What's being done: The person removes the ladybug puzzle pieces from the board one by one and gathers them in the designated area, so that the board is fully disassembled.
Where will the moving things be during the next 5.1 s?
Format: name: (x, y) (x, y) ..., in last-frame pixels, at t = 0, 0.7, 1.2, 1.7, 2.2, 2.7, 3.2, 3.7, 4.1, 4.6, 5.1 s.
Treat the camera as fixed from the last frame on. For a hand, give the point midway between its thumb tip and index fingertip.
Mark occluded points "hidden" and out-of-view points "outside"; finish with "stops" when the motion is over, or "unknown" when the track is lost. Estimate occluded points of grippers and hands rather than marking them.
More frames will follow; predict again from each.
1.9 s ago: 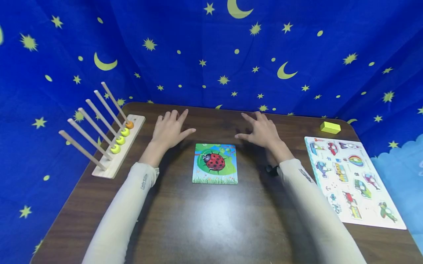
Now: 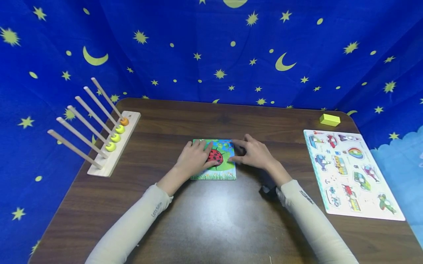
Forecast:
blue and green corner jigsaw piece: (226, 146) (226, 146) (226, 146) (226, 146) (226, 146) (226, 146) (226, 146) (226, 146) (226, 146) (226, 147) (242, 147)
right hand: (229, 151) (227, 152) (227, 151) (227, 150) (226, 150) (226, 150) (226, 149) (224, 150) (224, 151) (225, 151) (240, 150)

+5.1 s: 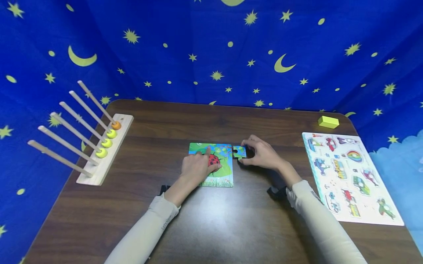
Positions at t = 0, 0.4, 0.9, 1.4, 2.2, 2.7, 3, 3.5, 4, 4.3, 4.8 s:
blue and green corner jigsaw piece: (240, 152) (258, 152) (281, 153) (290, 156) stops
left hand: (214, 157) (213, 157) (214, 156) (214, 156) (214, 156) (214, 156) (212, 155) (200, 155) stops
right hand: (238, 155) (257, 155) (280, 156) (289, 158) (291, 158) (284, 154) (273, 154) (246, 156) (220, 155) (213, 155) (213, 154)

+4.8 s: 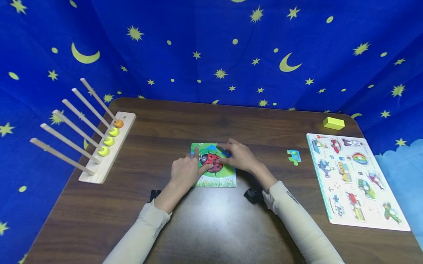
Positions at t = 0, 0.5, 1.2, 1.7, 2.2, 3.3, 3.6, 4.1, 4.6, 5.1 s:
blue, green and red edge jigsaw piece: (212, 150) (212, 150) (212, 150) (213, 150) (212, 150) (216, 150) (226, 151) (245, 151) (260, 151) (270, 152)
right hand: (215, 154) (214, 154) (212, 154) (214, 153) (214, 152) (219, 153) (231, 153) (248, 152) (263, 154) (273, 154)

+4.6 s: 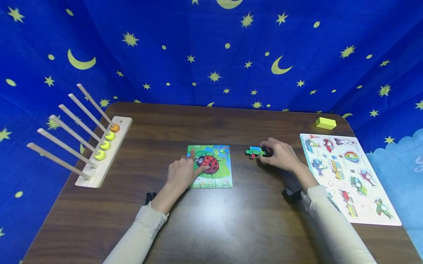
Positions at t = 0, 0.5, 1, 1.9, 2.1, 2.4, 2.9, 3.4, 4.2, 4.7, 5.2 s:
blue, green and red edge jigsaw piece: (255, 152) (264, 152) stops
right hand: (258, 154) (267, 154) (270, 155) (261, 153) (253, 155) (244, 158) (219, 159) (199, 157) (198, 157) stops

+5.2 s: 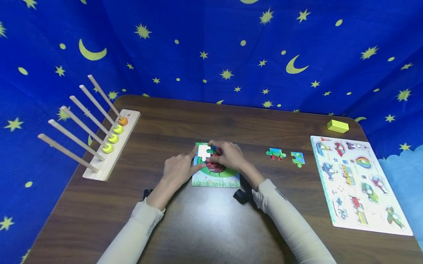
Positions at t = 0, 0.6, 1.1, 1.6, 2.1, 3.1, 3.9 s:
green corner jigsaw piece: (204, 147) (205, 149) (204, 149) (203, 149) (207, 150) (252, 152) (255, 150)
right hand: (205, 153) (205, 154) (202, 154) (200, 153) (208, 153) (249, 154) (252, 152)

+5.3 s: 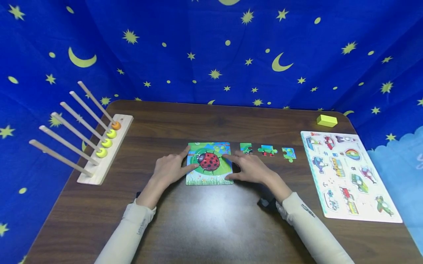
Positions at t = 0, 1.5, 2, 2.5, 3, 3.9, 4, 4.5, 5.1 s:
left hand: (192, 155) (212, 166) stops
right hand: (222, 168) (222, 165) (222, 162) (223, 162) (221, 162) (222, 158) (222, 158) (223, 158) (218, 161)

